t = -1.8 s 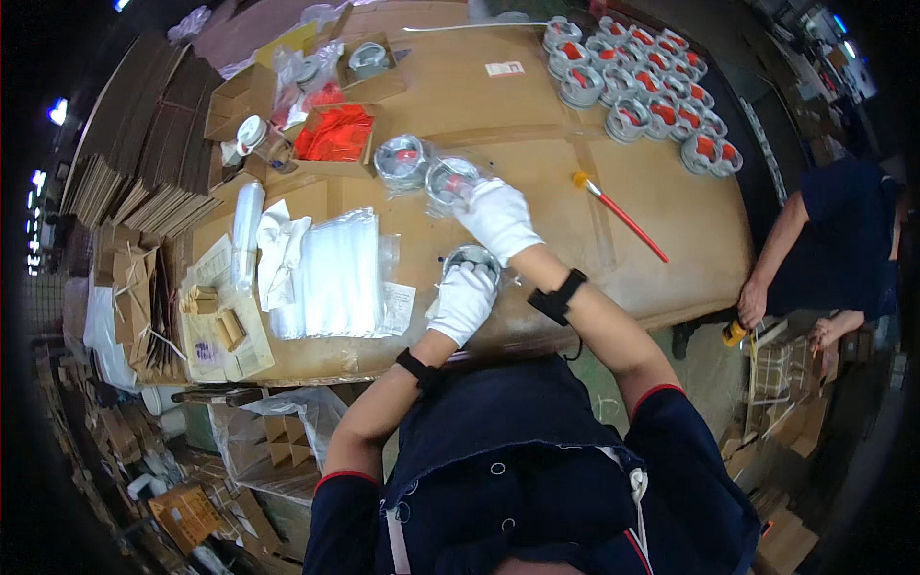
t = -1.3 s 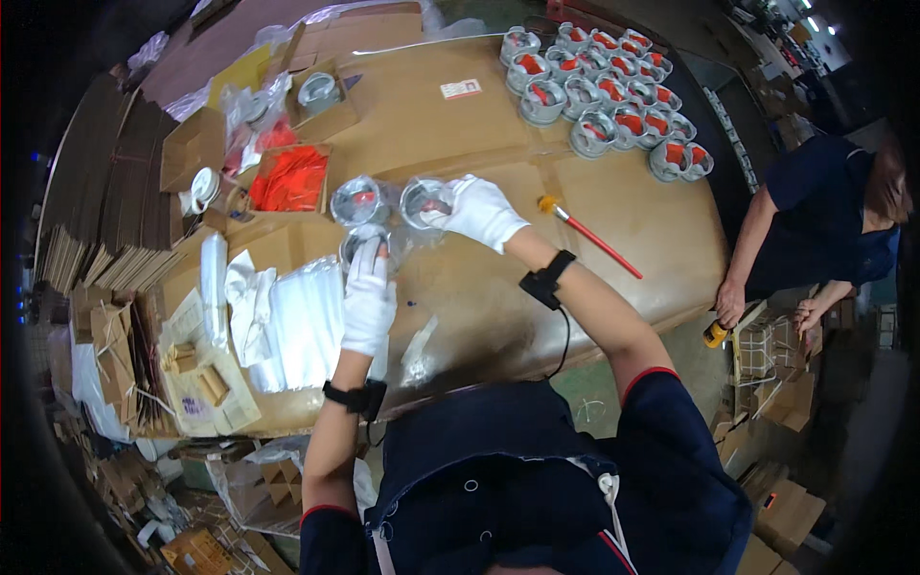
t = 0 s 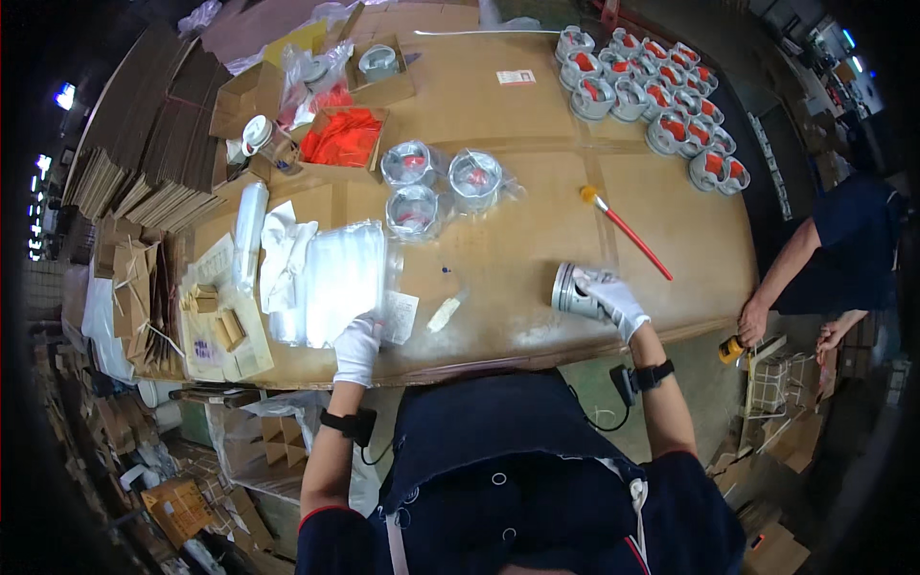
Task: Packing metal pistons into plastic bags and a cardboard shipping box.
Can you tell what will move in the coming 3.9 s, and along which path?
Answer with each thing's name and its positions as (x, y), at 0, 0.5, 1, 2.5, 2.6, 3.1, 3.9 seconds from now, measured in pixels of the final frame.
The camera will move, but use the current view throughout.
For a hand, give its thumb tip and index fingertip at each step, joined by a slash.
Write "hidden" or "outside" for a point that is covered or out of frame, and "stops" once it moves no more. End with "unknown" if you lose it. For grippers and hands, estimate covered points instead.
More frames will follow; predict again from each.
metal piston in clear bag: (410, 165) (410, 165) (410, 165) (410, 165) (410, 165) (401, 164) (393, 276)
metal piston in clear bag: (474, 178) (474, 178) (474, 178) (473, 176) (473, 176) (503, 250) (507, 248)
metal piston in clear bag: (413, 213) (413, 213) (413, 213) (413, 213) (413, 213) (406, 211) (413, 324)
metal piston with red insert: (579, 290) (542, 312) (439, 290) (477, 286) (476, 290) (460, 295) (472, 297)
clear plastic bag: (349, 276) (406, 275) (414, 283) (480, 289) (479, 292) (456, 293) (466, 296)
left hand: (379, 326)/(368, 314) (420, 300)/(411, 304) (428, 303)/(428, 302) (492, 305)/(467, 294) (481, 286)/(462, 275) (410, 185)/(415, 174) (410, 310)/(407, 289)
right hand: (577, 277)/(575, 284) (536, 301)/(535, 303) (447, 301)/(443, 296) (458, 198)/(461, 187) (461, 198)/(466, 189) (471, 282)/(477, 274) (476, 280)/(474, 271)

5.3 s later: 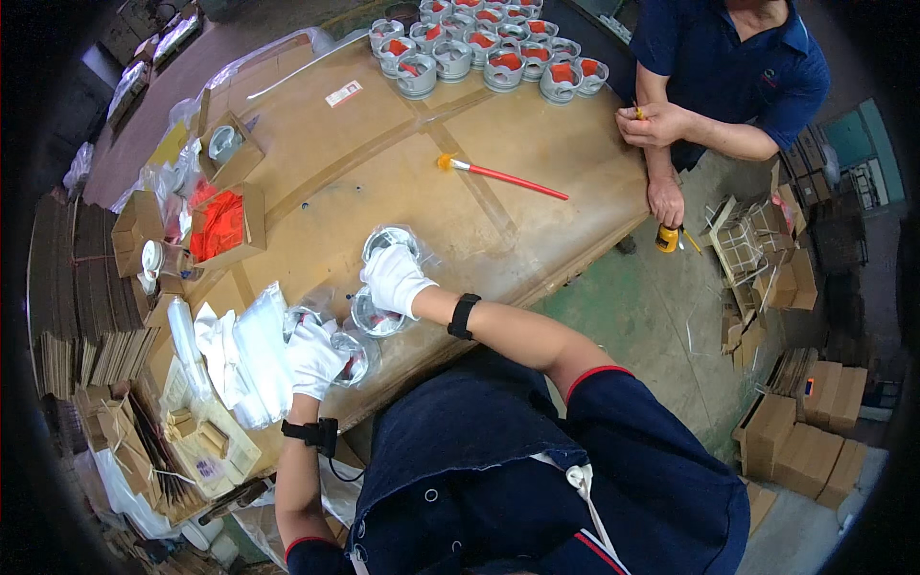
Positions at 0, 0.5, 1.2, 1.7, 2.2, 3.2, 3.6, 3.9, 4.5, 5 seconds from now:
metal piston in clear bag: (305, 325) (305, 325) (306, 324) (306, 325) (305, 325) (314, 525) (299, 523) (313, 484) (307, 479) (307, 479)
metal piston in clear bag: (391, 249) (390, 250) (390, 248) (389, 249) (391, 250) (391, 255) (360, 341) (293, 460) (297, 498) (269, 510)
metal piston in clear bag: (349, 358) (349, 358) (348, 358) (349, 358) (345, 359) (349, 525) (311, 515) (332, 481) (325, 469) (325, 469)
metal piston with red insert: (379, 310) (380, 311) (379, 311) (379, 311) (379, 310) (396, 297) (408, 335) (354, 479) (352, 517) (303, 510)
clear plastic bag: (379, 310) (380, 311) (379, 311) (379, 311) (379, 310) (395, 300) (408, 335) (354, 480) (352, 518) (303, 510)
left hand: (343, 345)/(331, 331) (341, 343)/(330, 333) (342, 343)/(331, 330) (342, 345)/(331, 332) (344, 346)/(332, 333) (344, 518)/(319, 517) (310, 522)/(304, 524) (324, 477)/(320, 475) (338, 486)/(339, 483) (379, 514)/(373, 515)
right hand: (374, 283)/(380, 282) (372, 284)/(379, 282) (373, 285)/(378, 282) (372, 285)/(379, 283) (375, 284)/(379, 283) (383, 277)/(388, 266) (381, 334)/(380, 316) (331, 472)/(329, 461) (335, 507)/(327, 501) (290, 511)/(284, 506)

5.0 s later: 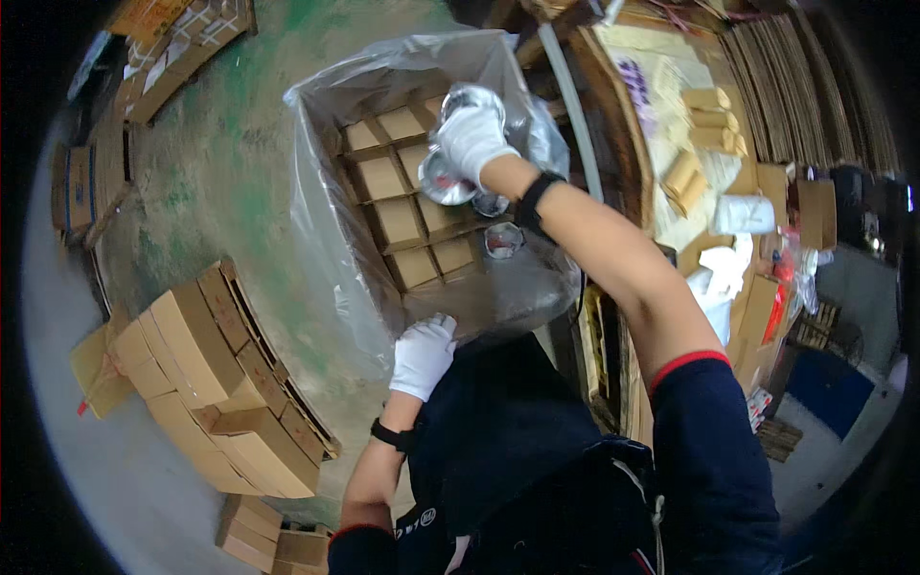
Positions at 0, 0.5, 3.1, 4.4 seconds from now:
metal piston in clear bag: (471, 112) (450, 101) hidden hidden
metal piston with red insert: (447, 177) (476, 138) hidden hidden
clear plastic bag: (447, 177) (476, 138) hidden hidden
left hand: (453, 344)/(445, 329) (453, 335)/(450, 327) (584, 455)/(583, 443) (591, 436)/(592, 422)
right hand: (454, 153)/(459, 139) (459, 181)/(460, 168) (673, 570)/(684, 568) (597, 531)/(582, 523)

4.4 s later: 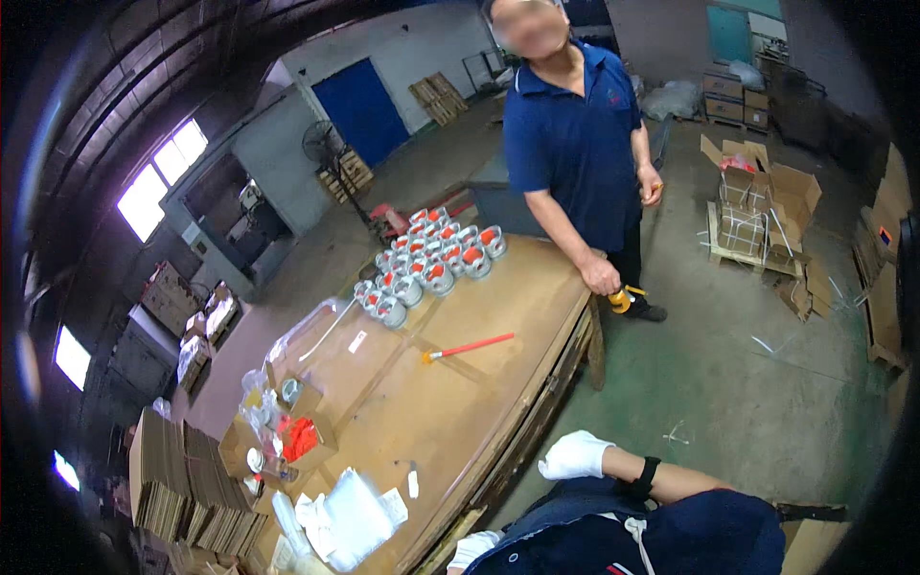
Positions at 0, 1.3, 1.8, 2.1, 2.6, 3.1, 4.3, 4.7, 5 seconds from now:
metal piston with red insert: (476, 262) (476, 262) (476, 262) (475, 259) (475, 271) (469, 274) (469, 277) (462, 310) (474, 373)
metal piston with red insert: (438, 277) (438, 277) (438, 277) (438, 277) (438, 277) (440, 278) (380, 362) stops
left hand: (487, 523)/(479, 526) (438, 557)/(439, 568) (458, 532)/(461, 544) (467, 521)/(475, 538) (470, 518)/(477, 536) (476, 519)/(480, 526) (472, 509)/(478, 522) (467, 505)/(476, 523) (464, 498)/(470, 516)
right hand: (543, 466)/(560, 468) (573, 145)/(582, 153) (477, 258)/(490, 263) (471, 268)/(478, 269) (471, 286)/(474, 279) (438, 286)/(442, 285) (463, 281)/(471, 276) (457, 318)/(458, 307) (472, 384)/(473, 369)

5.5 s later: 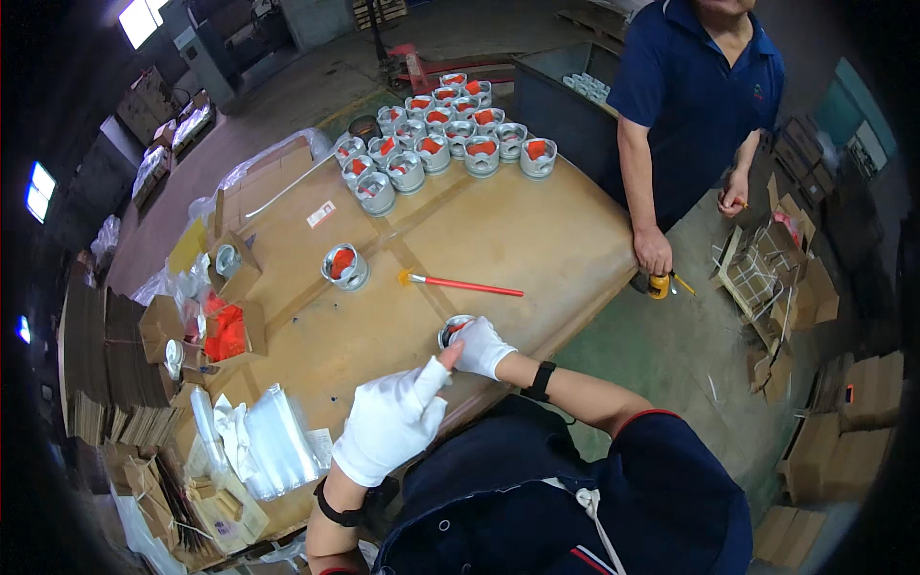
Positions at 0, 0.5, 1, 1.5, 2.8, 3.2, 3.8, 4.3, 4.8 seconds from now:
left hand: (432, 400)/(449, 352) (435, 407)/(463, 338) (543, 447)/(578, 424) (504, 420)/(555, 379) (579, 438)/(677, 397) (540, 390)/(582, 293) (473, 416)/(494, 376) (475, 416)/(499, 374) (472, 409)/(491, 382)
right hand: (456, 364)/(464, 349) (452, 357)/(454, 348) (454, 348)/(455, 343) (459, 355)/(460, 348) (438, 343)/(447, 330) (461, 389)/(459, 386) (454, 352)/(460, 340) (456, 348)/(459, 344) (448, 359)/(450, 348)

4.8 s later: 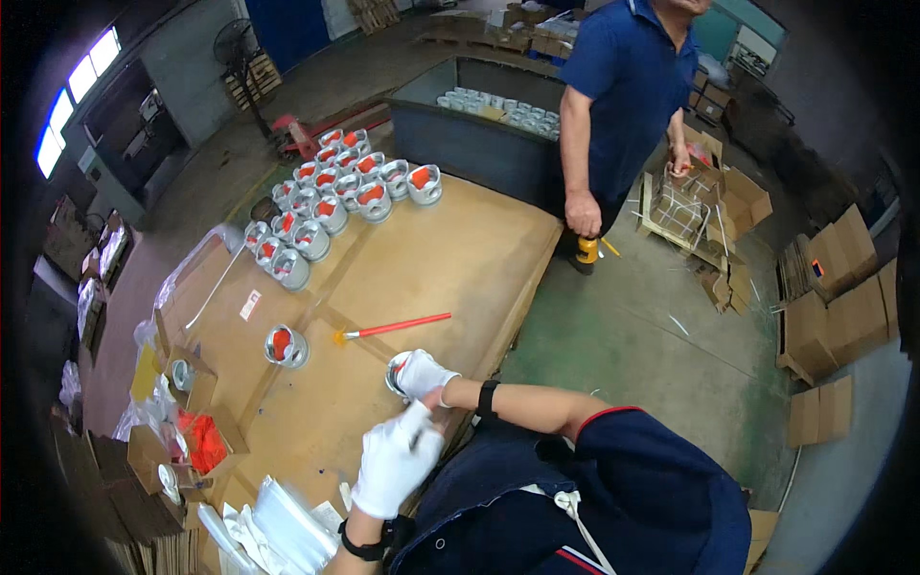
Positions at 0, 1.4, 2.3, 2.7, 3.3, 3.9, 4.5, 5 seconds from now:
metal piston with red insert: (404, 374) (422, 362) (411, 371) (407, 371) (373, 460) (346, 430) (335, 450) (330, 449)
clear plastic bag: hidden (297, 521) (294, 524) (295, 528) (341, 470) (341, 442) (334, 452) (331, 448)
left hand: (431, 430)/(436, 399) (309, 522)/(306, 524) (333, 527)/(327, 530) (326, 523)/(320, 520) (321, 468)/(318, 453) (378, 488)/(373, 481) (325, 461)/(321, 453) (355, 456)/(343, 449)
right hand: (404, 397)/(402, 386) (422, 382)/(432, 355) (414, 391)/(414, 379) (413, 396)/(411, 382) (356, 450)/(364, 458) (326, 431)/(323, 428) (345, 459)/(351, 454) (292, 357)/(293, 350)

